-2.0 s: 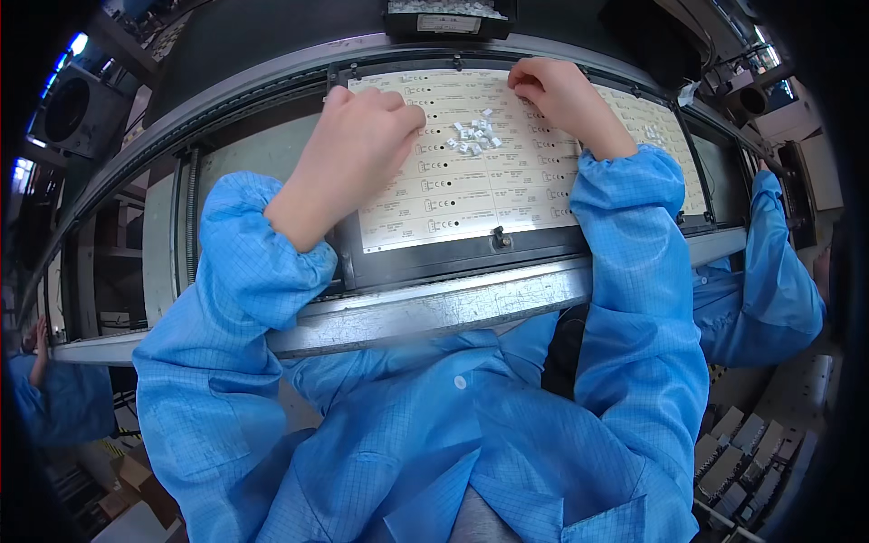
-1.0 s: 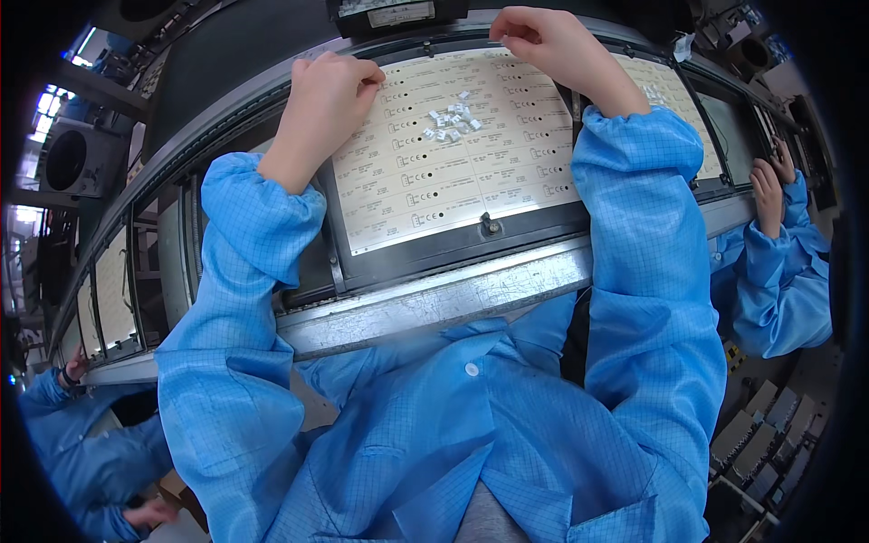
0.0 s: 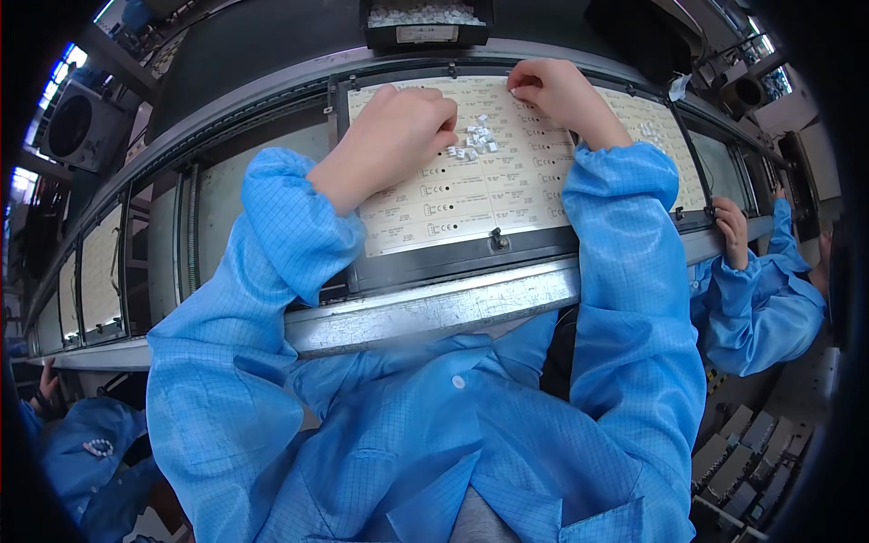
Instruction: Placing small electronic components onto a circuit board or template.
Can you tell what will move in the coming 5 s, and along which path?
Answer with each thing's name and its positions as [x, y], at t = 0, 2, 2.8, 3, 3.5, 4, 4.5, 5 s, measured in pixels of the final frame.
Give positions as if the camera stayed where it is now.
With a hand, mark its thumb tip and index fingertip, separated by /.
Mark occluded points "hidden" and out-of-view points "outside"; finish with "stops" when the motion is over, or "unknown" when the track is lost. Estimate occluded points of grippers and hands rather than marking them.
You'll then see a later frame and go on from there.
small white connector: [512, 91] [519, 109] hidden hidden hidden hidden hidden hidden
small white connector: [452, 136] [434, 128] [411, 126] [411, 127] [415, 127] hidden hidden hidden
small white connector: hidden hidden [474, 129] [478, 120] [493, 88] [488, 78] [487, 69] [486, 84]
left hand: [450, 134]/[444, 122] [429, 137]/[433, 130] [398, 123]/[409, 121] [401, 125]/[408, 122] [406, 124]/[411, 127] [453, 136]/[469, 121] [437, 122]/[439, 110] [394, 143]/[403, 133]
right hand: [515, 91]/[510, 85] [523, 108]/[518, 103] [486, 136]/[467, 124] [482, 127]/[475, 119] [490, 95]/[498, 85] [486, 87]/[486, 73] [481, 80]/[485, 75] [488, 89]/[479, 81]

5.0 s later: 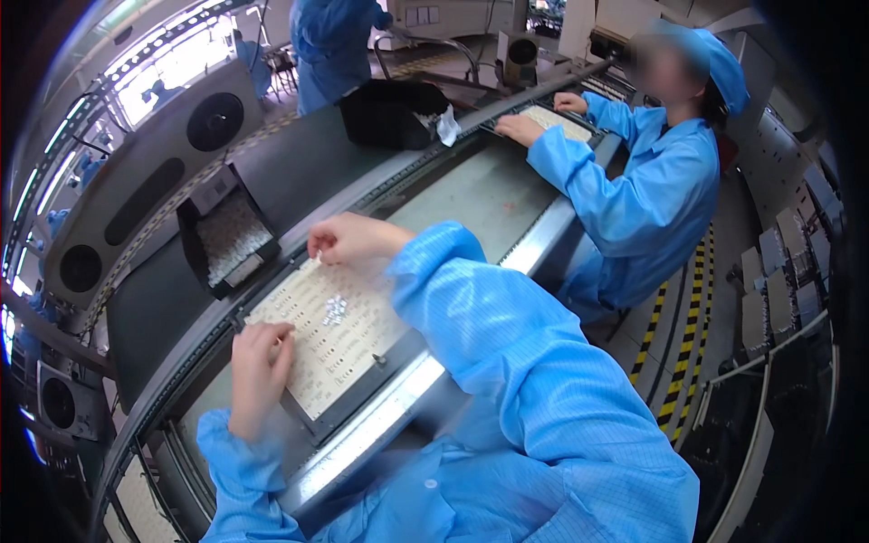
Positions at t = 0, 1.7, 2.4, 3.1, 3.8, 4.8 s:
right hand: [321, 261]/[313, 259] [327, 260]/[318, 260] [327, 292]/[323, 286] [361, 206]/[355, 204] [519, 135]/[520, 134] [357, 227]/[383, 227]

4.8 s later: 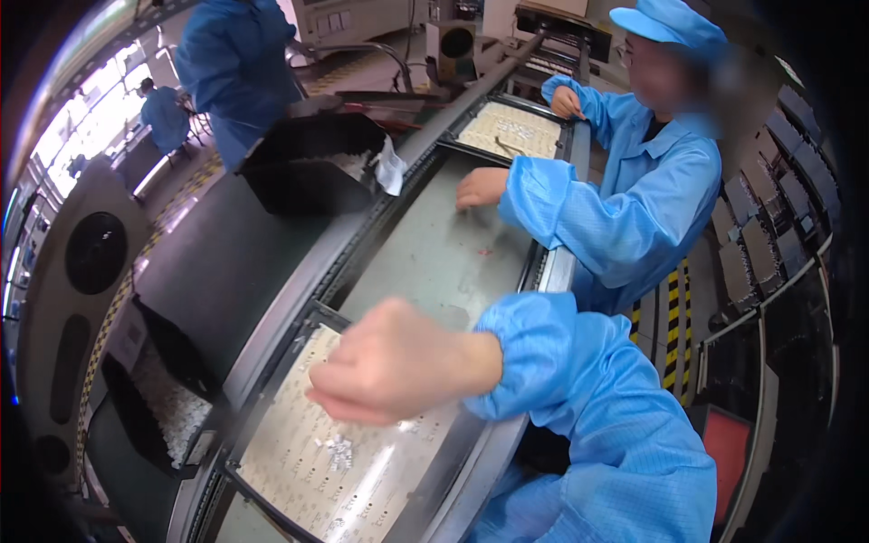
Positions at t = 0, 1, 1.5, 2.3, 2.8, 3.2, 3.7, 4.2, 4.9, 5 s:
cream circuit board panel in black carrier: [346, 441] [346, 441] [346, 441] [346, 441] [346, 441] [346, 441] [352, 418] [339, 465] stops
small white connector: hidden hidden hidden hidden hidden hidden hidden outside [292, 484] [284, 481]
left hand: outside outside outside outside outside outside outside outside [298, 499]/[295, 494] [287, 487]/[281, 479]
right hand: [322, 386]/[359, 380] [321, 381]/[353, 376] [322, 374]/[356, 369] [318, 377]/[347, 372] [322, 371]/[347, 368] [393, 284]/[431, 283] [383, 301]/[435, 303] [293, 392]/[298, 365] [307, 435]/[299, 426] [311, 430]/[303, 425]

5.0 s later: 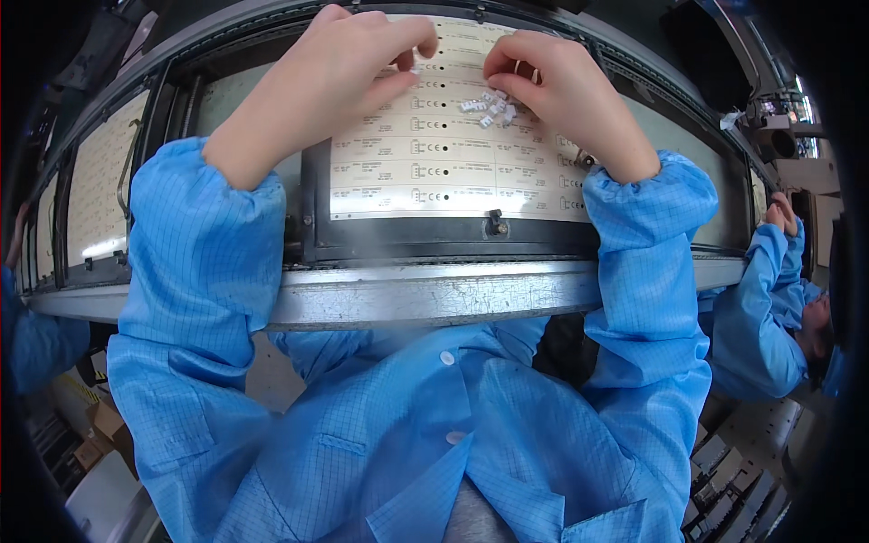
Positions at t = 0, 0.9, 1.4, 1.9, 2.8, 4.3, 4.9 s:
small white connector: [489, 90] [502, 64] [556, 61] [556, 78] [557, 93] hidden hidden
small white connector: hidden hidden hidden [488, 99] [417, 86] [409, 80] hidden
small white connector: hidden hidden hidden hidden hidden [548, 67] [560, 89]
left hand: [414, 72]/[423, 61] [393, 81]/[402, 76] [410, 78]/[421, 71] [481, 99]/[484, 93] [393, 92]/[403, 87] [382, 105]/[393, 100] [497, 93]/[512, 84]
right hand: [494, 78]/[490, 69] [511, 68]/[510, 62] [568, 61]/[562, 53] [559, 83]/[552, 65] [567, 93]/[566, 86] [555, 68]/[552, 61] [565, 92]/[559, 86]

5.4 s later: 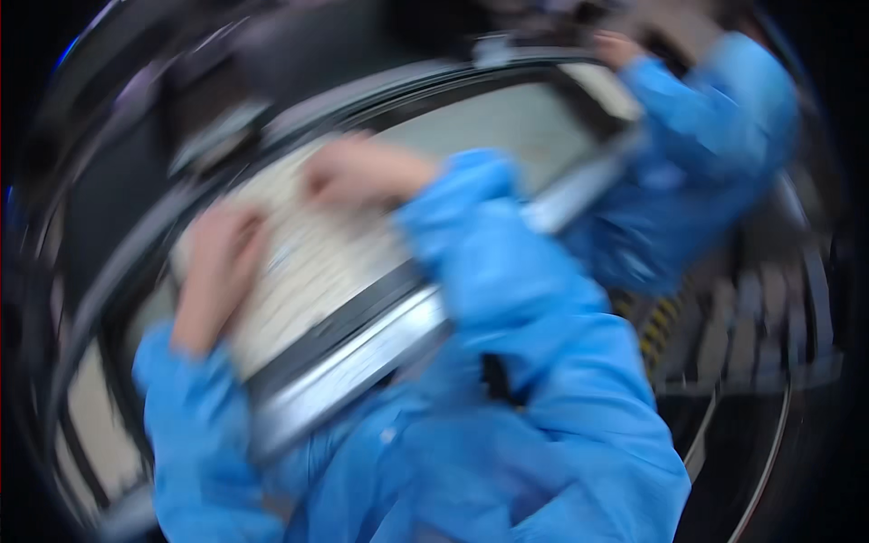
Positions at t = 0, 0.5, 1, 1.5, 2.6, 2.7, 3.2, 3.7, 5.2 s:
small white connector: hidden hidden hidden [301, 230] [321, 197] [330, 199] [331, 203] [333, 206] hidden
small white connector: hidden hidden hidden hidden hidden [279, 251] [239, 261] [242, 285] hidden
left hand: [259, 235]/[258, 220] [197, 238]/[199, 231] [220, 303]/[222, 294] [231, 307]/[234, 299] [263, 272]/[259, 260] [271, 262]/[270, 249] [236, 266]/[233, 254] [232, 297]/[236, 286] [261, 263]/[268, 252]
right hand: [322, 195]/[316, 192] [291, 203]/[286, 201] [303, 217]/[292, 211] [308, 233]/[301, 223] [324, 199]/[316, 192] [332, 200]/[325, 194] [338, 204]/[331, 198] [339, 206]/[334, 200] [299, 200]/[285, 192]

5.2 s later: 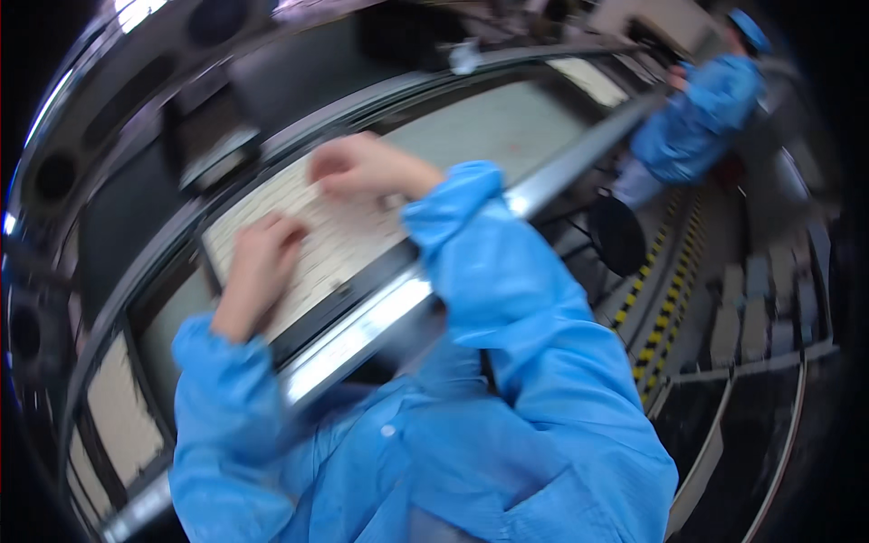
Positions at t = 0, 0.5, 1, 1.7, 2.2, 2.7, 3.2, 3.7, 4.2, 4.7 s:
small white connector: hidden hidden hidden hidden [376, 194] [369, 196] [373, 177] [376, 180] [376, 184] [376, 189]
left hand: [294, 241]/[301, 232] [295, 225]/[297, 218] [285, 214]/[284, 209] [254, 292]/[257, 279] [269, 300]/[274, 289] [275, 290]/[278, 279] [275, 293]/[276, 287] [272, 292]/[275, 280] [265, 298]/[268, 286] [274, 293]/[277, 283]
right hand: [328, 188]/[316, 182] [321, 185]/[314, 179] [338, 185]/[333, 177] [372, 192]/[368, 181] [379, 194]/[373, 188] [370, 195]/[373, 185] [371, 182]/[376, 174] [379, 180]/[375, 170] [384, 187]/[380, 177] [379, 191]/[377, 182]

